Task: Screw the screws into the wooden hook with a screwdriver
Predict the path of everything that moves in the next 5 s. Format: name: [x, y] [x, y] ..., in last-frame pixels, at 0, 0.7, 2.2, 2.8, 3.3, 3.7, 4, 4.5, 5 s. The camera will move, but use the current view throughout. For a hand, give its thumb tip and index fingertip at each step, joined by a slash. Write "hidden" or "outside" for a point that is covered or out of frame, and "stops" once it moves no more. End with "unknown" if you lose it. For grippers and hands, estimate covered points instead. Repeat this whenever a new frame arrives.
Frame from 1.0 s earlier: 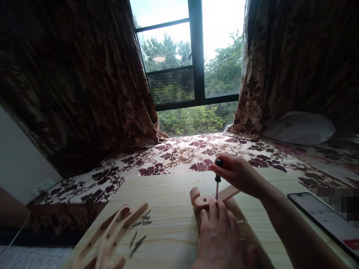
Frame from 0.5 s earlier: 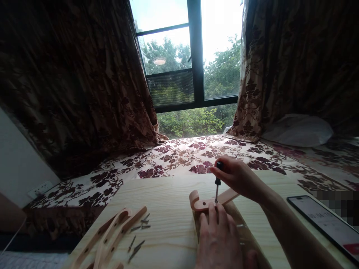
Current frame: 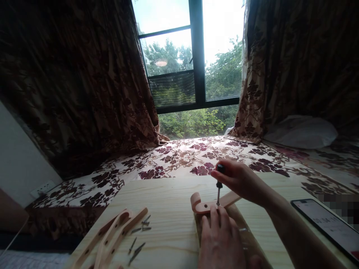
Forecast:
left hand: [253, 254]/[229, 218] [263, 261]/[230, 217] [260, 258]/[229, 217] [255, 256]/[230, 218] [257, 260]/[231, 217] [260, 262]/[230, 218] [257, 261]/[230, 218] stops

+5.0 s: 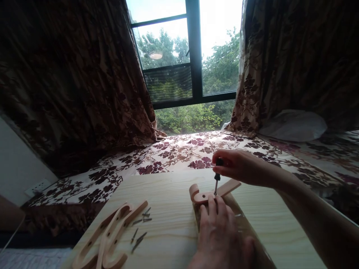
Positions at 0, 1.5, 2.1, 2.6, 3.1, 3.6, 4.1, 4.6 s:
right hand: [213, 169]/[215, 169] [216, 171]/[218, 171] [219, 172]/[219, 175] [217, 173]/[219, 175] [214, 172]/[217, 172] [212, 171]/[215, 171] [211, 171]/[214, 171] [207, 168]/[216, 173]

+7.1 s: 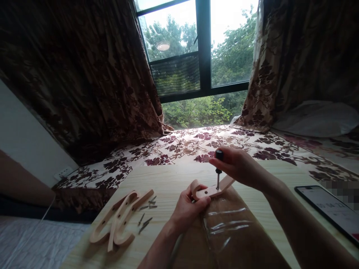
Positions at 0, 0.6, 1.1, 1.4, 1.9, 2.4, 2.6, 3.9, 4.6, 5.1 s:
left hand: [211, 197]/[208, 191] [212, 198]/[208, 191] [204, 197]/[194, 175] [226, 225]/[228, 216] [234, 226]/[235, 209] [246, 250]/[231, 202] [250, 250]/[231, 202] [255, 245]/[233, 203] [258, 242]/[233, 202] [257, 241]/[234, 203]

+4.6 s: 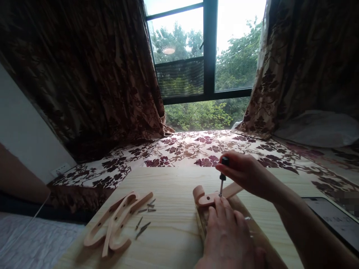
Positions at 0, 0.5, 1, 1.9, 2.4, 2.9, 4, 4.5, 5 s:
left hand: [266, 256]/[237, 210] [264, 255]/[238, 211] [266, 255]/[237, 211] [263, 255]/[239, 212] [265, 254]/[238, 211] [265, 252]/[239, 211] [250, 250]/[237, 212] unknown

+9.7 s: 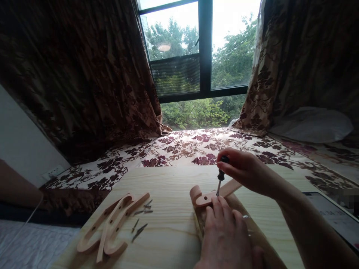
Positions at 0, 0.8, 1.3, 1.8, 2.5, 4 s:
right hand: [217, 164]/[218, 167] [215, 165]/[222, 171] [231, 174]/[222, 175] [223, 173]/[220, 174] [225, 176]/[221, 178] [221, 171]/[224, 175]

